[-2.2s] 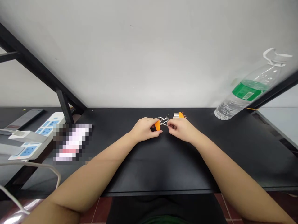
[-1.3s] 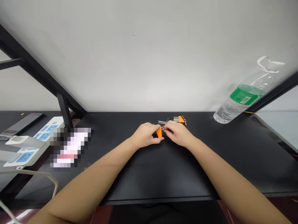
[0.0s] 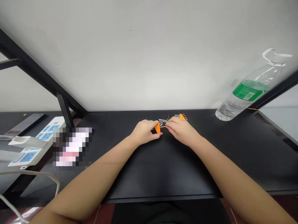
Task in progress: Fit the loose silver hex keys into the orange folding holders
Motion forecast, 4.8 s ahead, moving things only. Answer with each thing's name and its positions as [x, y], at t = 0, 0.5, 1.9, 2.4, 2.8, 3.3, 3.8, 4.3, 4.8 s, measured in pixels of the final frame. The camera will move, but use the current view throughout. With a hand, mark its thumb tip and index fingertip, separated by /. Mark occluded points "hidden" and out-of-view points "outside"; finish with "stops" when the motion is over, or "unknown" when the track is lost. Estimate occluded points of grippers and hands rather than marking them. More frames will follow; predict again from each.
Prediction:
left hand: [161, 133]/[159, 127] [162, 134]/[161, 126] [158, 127]/[157, 120] [159, 130]/[158, 123] [160, 131]/[159, 124] [162, 136]/[161, 130] [163, 135]/[160, 129] stops
right hand: [168, 127]/[166, 130] [166, 121]/[169, 124] [172, 127]/[171, 128] [172, 129]/[171, 131] [171, 131]/[171, 133] [167, 133]/[166, 136] [169, 128]/[167, 125] [169, 126]/[166, 121] [171, 123]/[168, 121]

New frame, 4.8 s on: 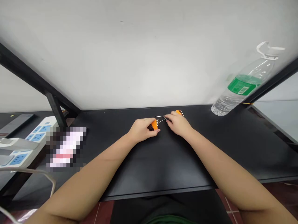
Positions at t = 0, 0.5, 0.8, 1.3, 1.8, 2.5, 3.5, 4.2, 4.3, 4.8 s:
orange hex key holder: [155, 125] [155, 124] [154, 122] [153, 122] [153, 123] [155, 125] [156, 126] [155, 126] [155, 125] [153, 119]
thin silver hex key: [162, 121] [161, 126] [162, 129] [160, 125] [160, 126] [160, 127] [160, 128] [164, 124] [165, 124] [168, 122]
left hand: [158, 130]/[156, 125] [158, 130]/[156, 124] [157, 127]/[155, 120] [155, 127]/[155, 119] [156, 128]/[155, 121] [157, 129]/[156, 123] [158, 131]/[157, 123] [158, 130]/[157, 124] [158, 130]/[157, 124] [155, 124]/[155, 115]
right hand: [168, 120]/[165, 118] [166, 125]/[165, 126] [168, 129]/[168, 130] [166, 128]/[166, 129] [165, 127]/[166, 129] [166, 128]/[165, 131] [163, 128]/[162, 131] [161, 128]/[160, 131] [163, 126]/[161, 127] [171, 123]/[169, 124]

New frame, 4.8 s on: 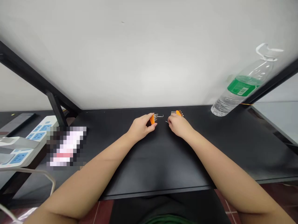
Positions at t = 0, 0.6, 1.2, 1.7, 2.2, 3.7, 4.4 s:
thin silver hex key: [167, 122] hidden hidden hidden hidden [169, 129] [160, 128]
small silver hex key: [160, 116] [159, 117] [163, 124] [159, 122] [159, 123] hidden hidden
left hand: [155, 124]/[154, 115] [154, 122]/[152, 113] [156, 124]/[154, 114] [155, 124]/[154, 114] [156, 126]/[155, 115] [158, 128]/[157, 117] [158, 130]/[157, 117]
right hand: [170, 123]/[169, 125] [164, 121]/[162, 118] [166, 127]/[165, 128] [164, 122]/[163, 124] [167, 123]/[164, 127] [174, 130]/[172, 132] [165, 127]/[164, 131]

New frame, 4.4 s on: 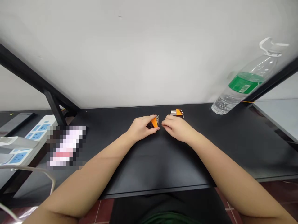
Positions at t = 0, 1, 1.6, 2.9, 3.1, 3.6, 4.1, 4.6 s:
orange hex key holder: [155, 122] [154, 121] [150, 119] [148, 115] stops
orange hex key holder: [179, 112] [179, 112] [174, 113] [161, 124] [160, 126] [162, 125] [161, 125] [155, 123]
bunch of silver hex keys: [174, 112] [174, 112] [170, 114] [159, 124] [157, 126] [157, 127] [166, 126] [172, 121]
left hand: [158, 129]/[157, 116] [157, 127]/[156, 115] [152, 122]/[152, 113] [157, 124]/[159, 125] [156, 122]/[159, 121] [164, 131]/[162, 121] [165, 131]/[161, 125] [158, 129]/[155, 123]
right hand: [165, 126]/[164, 129] [166, 122]/[164, 124] [175, 112]/[177, 114] [159, 117]/[160, 121] [159, 115]/[161, 121] [160, 112]/[164, 121] [161, 113]/[166, 119] [168, 111]/[174, 115]

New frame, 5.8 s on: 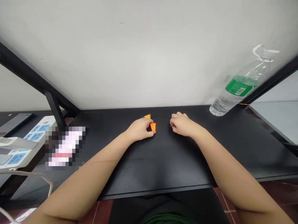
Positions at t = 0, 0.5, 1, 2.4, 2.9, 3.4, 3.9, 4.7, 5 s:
thick silver hex key: hidden hidden hidden [175, 117] [175, 117] [175, 117] [173, 116] [170, 115] [160, 120]
left hand: [155, 132]/[154, 125] [155, 129]/[155, 121] [155, 128]/[155, 119] [158, 130]/[159, 121] [159, 131]/[162, 123] [160, 131]/[163, 122] [159, 133]/[161, 122] [158, 130]/[157, 119] [158, 129]/[158, 119]
right hand: [175, 127]/[174, 129] [169, 121]/[170, 121] [170, 118]/[172, 119] [161, 118]/[162, 123] [158, 120]/[159, 126] [160, 122]/[160, 126] [164, 119]/[168, 122] [174, 119]/[174, 119] [167, 120]/[163, 122]

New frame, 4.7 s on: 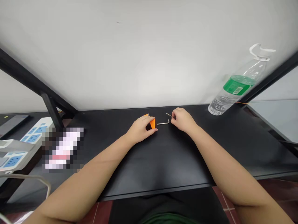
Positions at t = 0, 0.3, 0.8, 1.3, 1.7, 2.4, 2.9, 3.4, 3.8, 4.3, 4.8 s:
thick silver hex key: [169, 115] [159, 120] [160, 120] [160, 120] [159, 120] [159, 119] [156, 118] [156, 119] stops
right hand: [174, 119]/[173, 120] [166, 121]/[162, 123] [166, 119]/[162, 122] [162, 124]/[156, 123] [164, 121]/[160, 122] [167, 124]/[167, 124] [168, 125]/[167, 127] [166, 124]/[165, 127] [164, 125]/[160, 124] [164, 127]/[163, 128] [187, 122]/[186, 122]

